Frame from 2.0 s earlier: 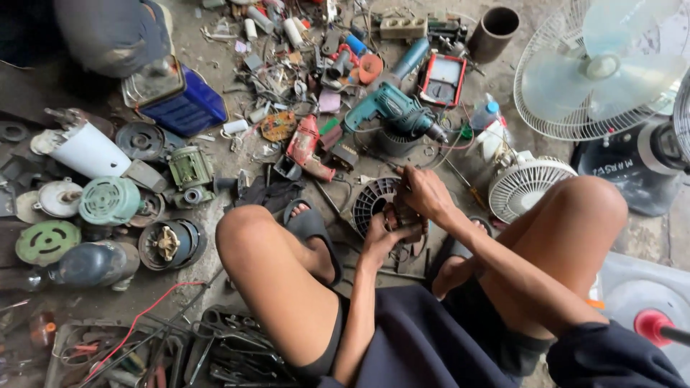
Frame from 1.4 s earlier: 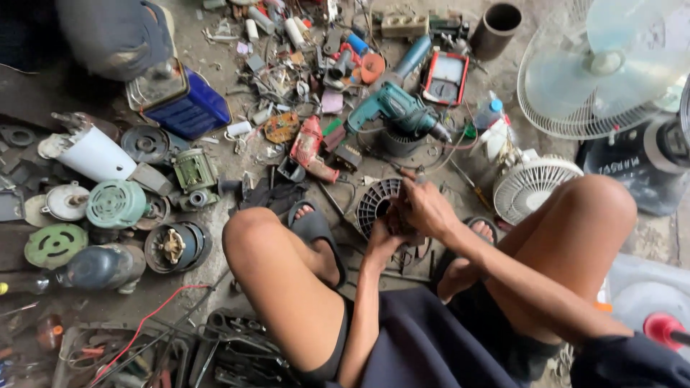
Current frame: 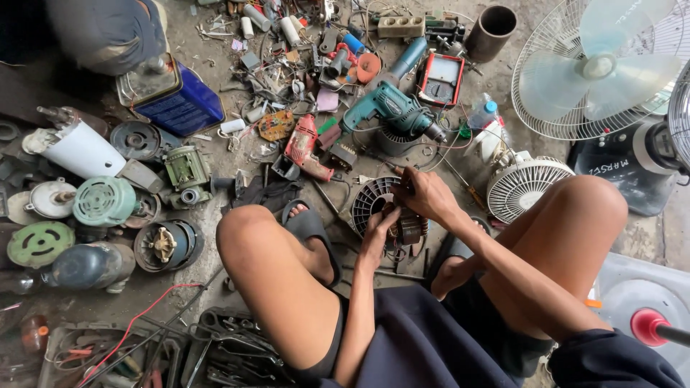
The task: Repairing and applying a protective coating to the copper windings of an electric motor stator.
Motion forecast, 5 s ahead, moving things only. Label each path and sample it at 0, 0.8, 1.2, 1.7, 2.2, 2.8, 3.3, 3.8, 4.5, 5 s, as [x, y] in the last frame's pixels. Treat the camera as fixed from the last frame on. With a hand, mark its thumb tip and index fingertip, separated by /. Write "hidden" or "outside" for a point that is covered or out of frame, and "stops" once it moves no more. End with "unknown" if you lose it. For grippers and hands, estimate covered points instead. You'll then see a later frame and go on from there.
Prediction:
left hand: [402, 206]/[403, 214] [417, 211]/[402, 222] [418, 209]/[401, 222] [418, 215]/[405, 226] [417, 215]/[402, 227] [413, 217]/[398, 223] [412, 218]/[396, 226] [411, 212]/[390, 223] [407, 210]/[401, 222] [410, 220]/[404, 222]
right hand: [394, 191]/[403, 184] [397, 199]/[407, 190] [398, 190]/[401, 172] [391, 197]/[398, 172] [399, 202]/[403, 192] [402, 195]/[400, 170] [403, 199]/[401, 169] [400, 203]/[398, 175] [402, 198]/[407, 188] [404, 195]/[400, 164]

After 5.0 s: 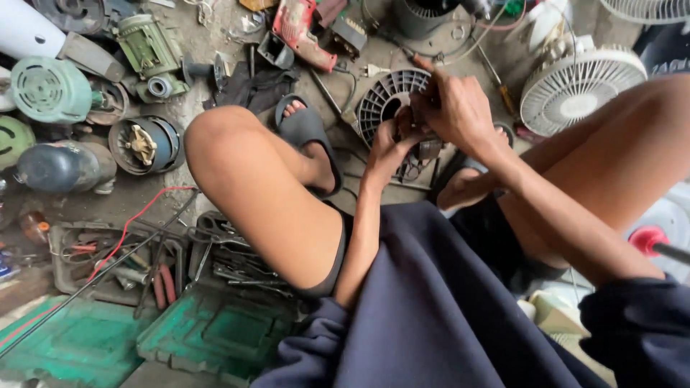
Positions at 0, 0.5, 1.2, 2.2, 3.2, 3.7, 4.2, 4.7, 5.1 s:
left hand: [425, 131]/[416, 134] [429, 132]/[420, 142] [428, 131]/[423, 134] [427, 132]/[426, 128] [428, 138]/[428, 127] [436, 152]/[432, 130] [435, 150]/[430, 132] [431, 142]/[423, 123] [432, 149]/[416, 139]
right hand: [419, 98]/[418, 55] [425, 101]/[426, 68] [422, 98]/[424, 61] [494, 38]/[505, 34] [442, 74]/[441, 68] [431, 108]/[434, 83] [417, 111]/[435, 108] [412, 97]/[428, 95] [422, 120]/[437, 113]

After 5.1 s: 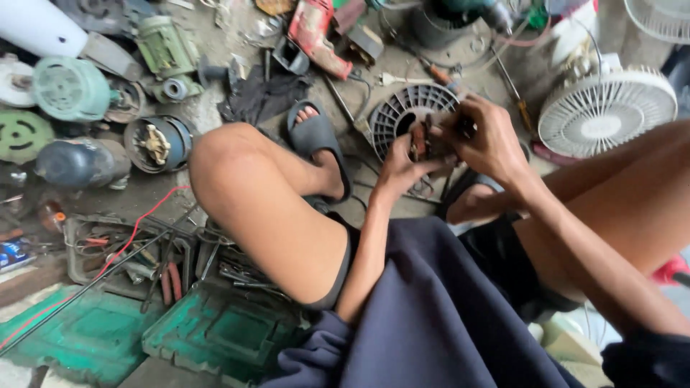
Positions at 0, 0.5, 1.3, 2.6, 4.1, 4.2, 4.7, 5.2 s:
motor stator with copper windings: [438, 141] [430, 146] [434, 148] [435, 152] [445, 126] [444, 130] [436, 126] [436, 129]
small piece of sandpaper: hidden hidden hidden hidden [477, 102] [464, 111] [446, 126] [443, 119]
left hand: [446, 165]/[430, 154] [440, 165]/[433, 150] [448, 163]/[438, 144] [442, 169]/[434, 150] [453, 160]/[451, 122] [455, 161]/[454, 126] [450, 154]/[442, 133] [447, 157]/[439, 141]
right hand: [437, 135]/[453, 129] [433, 131]/[447, 129] [438, 120]/[447, 115] [444, 118]/[458, 113] [483, 100]/[493, 98] [476, 114]/[479, 105] [456, 119]/[469, 115] [440, 122]/[461, 125]

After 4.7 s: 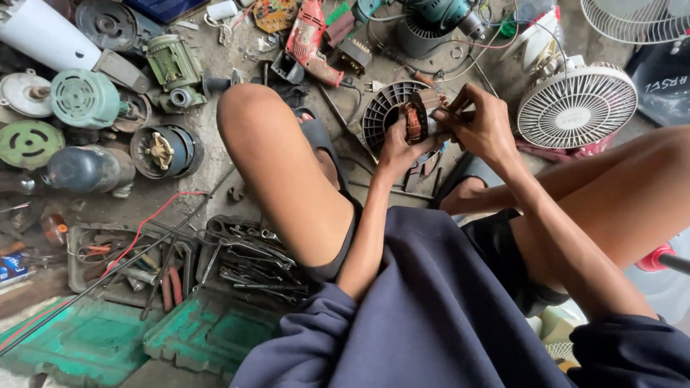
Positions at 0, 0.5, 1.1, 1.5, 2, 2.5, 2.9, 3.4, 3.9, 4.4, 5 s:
motor stator with copper windings: [426, 116] [426, 119] [427, 121] [425, 119] [424, 121] [420, 130] [421, 131] [418, 121] [421, 127] [418, 121] [423, 121]
small piece of sandpaper: [434, 115] [432, 110] [433, 103] [431, 106] [440, 98] [448, 91] [456, 85] [449, 94] [423, 100] [418, 120] [428, 118]
left hand: [440, 141]/[432, 124] [438, 145]/[430, 131] [435, 144]/[430, 130] [432, 144]/[428, 135] [435, 146]/[426, 131] [437, 159]/[427, 141] [433, 144]/[431, 143] [429, 143]/[427, 132] [437, 153]/[432, 138] [420, 147]/[420, 135] [433, 150]/[425, 132]
right hand: [443, 107]/[455, 104] [430, 113]/[449, 115] [435, 106]/[456, 114] [432, 118]/[454, 128] [431, 105]/[454, 117] [420, 98]/[442, 107] [457, 77]/[470, 66] [448, 92]/[467, 93] [426, 98]/[444, 103] [420, 121]/[441, 132] [430, 123]/[450, 127]

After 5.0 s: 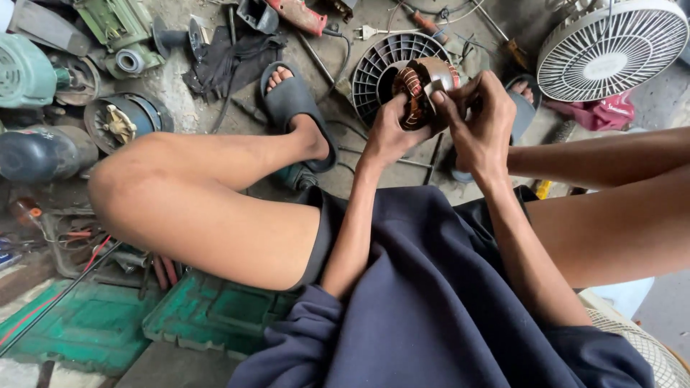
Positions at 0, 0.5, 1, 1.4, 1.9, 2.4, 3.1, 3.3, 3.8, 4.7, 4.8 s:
motor stator with copper windings: [427, 91] [417, 94] [416, 89] [420, 94] [427, 92] [429, 94] [430, 93] [428, 92] [421, 92] [411, 77] [412, 77]
small piece of sandpaper: [433, 91] [489, 54] [550, 14] [529, 36] [527, 36] [484, 88] [440, 112] [434, 116] [423, 116] [414, 91] [411, 90]
left hand: [438, 128]/[428, 104] [429, 126]/[425, 105] [418, 102]/[421, 95] [422, 103]/[419, 110] [434, 121]/[428, 103] [428, 125]/[430, 102] [421, 121]/[427, 110] [425, 117]/[424, 107] [420, 118]/[421, 106] [386, 87]/[391, 71] [386, 86]/[391, 72]
right hand: [435, 97]/[460, 104] [431, 58]/[459, 74] [560, 8]/[589, 12] [529, 38]/[558, 42] [522, 37]/[548, 40] [486, 90]/[505, 73] [462, 128]/[445, 109] [447, 115]/[442, 113] [435, 118]/[434, 111] [446, 113]/[421, 89] [447, 110]/[417, 85]

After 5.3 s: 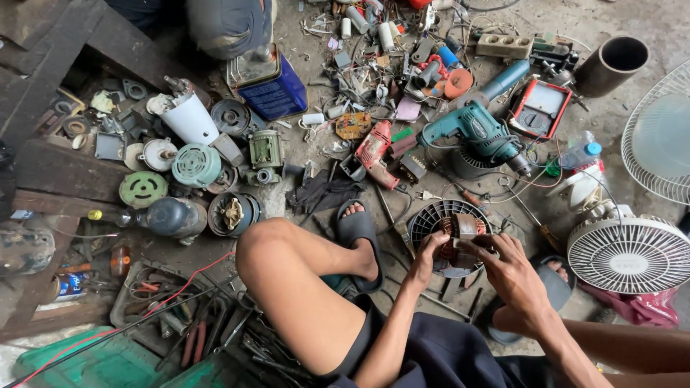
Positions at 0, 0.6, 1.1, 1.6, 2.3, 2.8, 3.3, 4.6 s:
small piece of sandpaper: [458, 244] [459, 243] [466, 239] [467, 244] [470, 240] [472, 233] stops
left hand: [442, 239]/[445, 232] [450, 236]/[448, 232] [449, 238]/[450, 236] [450, 243]/[464, 240] [453, 238]/[452, 231] [446, 230]/[451, 226] [447, 230]/[454, 224] [430, 222]/[445, 224]
right hand: [486, 264]/[463, 241] [472, 248]/[470, 241] [476, 249]/[474, 241] [477, 252]/[480, 245] [473, 246]/[479, 242] [481, 238]/[485, 241] [477, 240]/[478, 240] [486, 248]/[484, 241]

